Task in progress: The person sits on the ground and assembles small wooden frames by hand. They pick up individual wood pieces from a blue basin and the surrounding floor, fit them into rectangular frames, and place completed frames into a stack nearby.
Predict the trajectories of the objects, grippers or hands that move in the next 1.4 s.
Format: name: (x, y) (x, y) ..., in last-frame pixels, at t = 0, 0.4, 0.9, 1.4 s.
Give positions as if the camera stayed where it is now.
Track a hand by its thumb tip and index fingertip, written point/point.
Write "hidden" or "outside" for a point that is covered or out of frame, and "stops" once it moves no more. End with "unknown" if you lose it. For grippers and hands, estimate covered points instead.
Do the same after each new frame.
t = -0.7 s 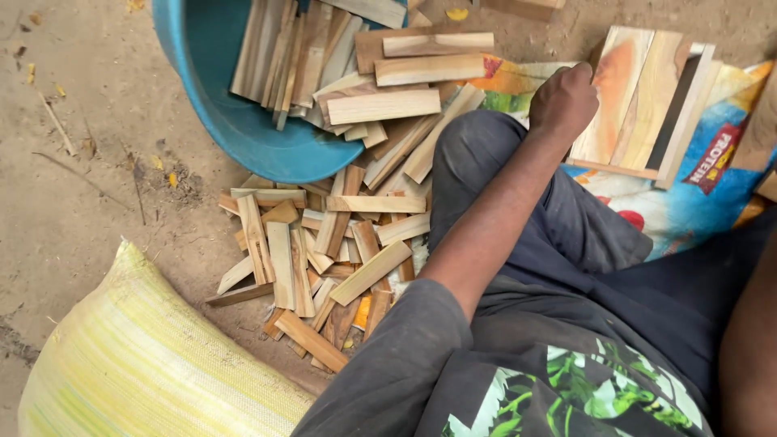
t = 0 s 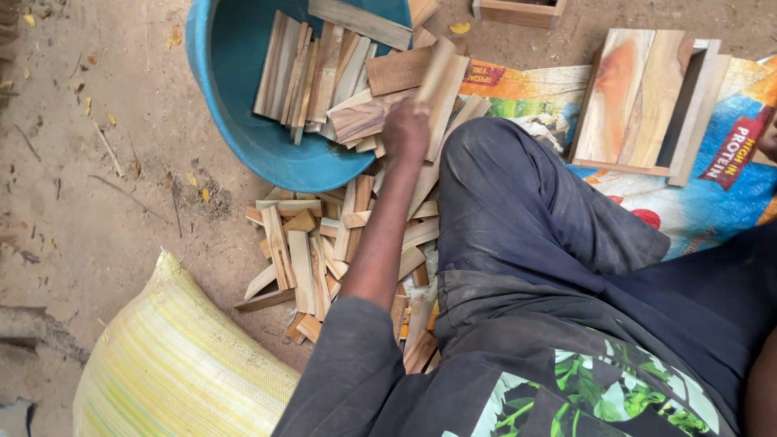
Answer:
pale wooden slat: (431, 83) (603, 104) (692, 113) (680, 118)
left hand: (423, 104)/(416, 96) (581, 134)/(586, 121) (588, 107)/(572, 104) (594, 118)/(576, 113)
right hand: (724, 143)/(735, 132) (619, 146)/(618, 128) (702, 125)/(697, 119) (670, 134)/(685, 142)

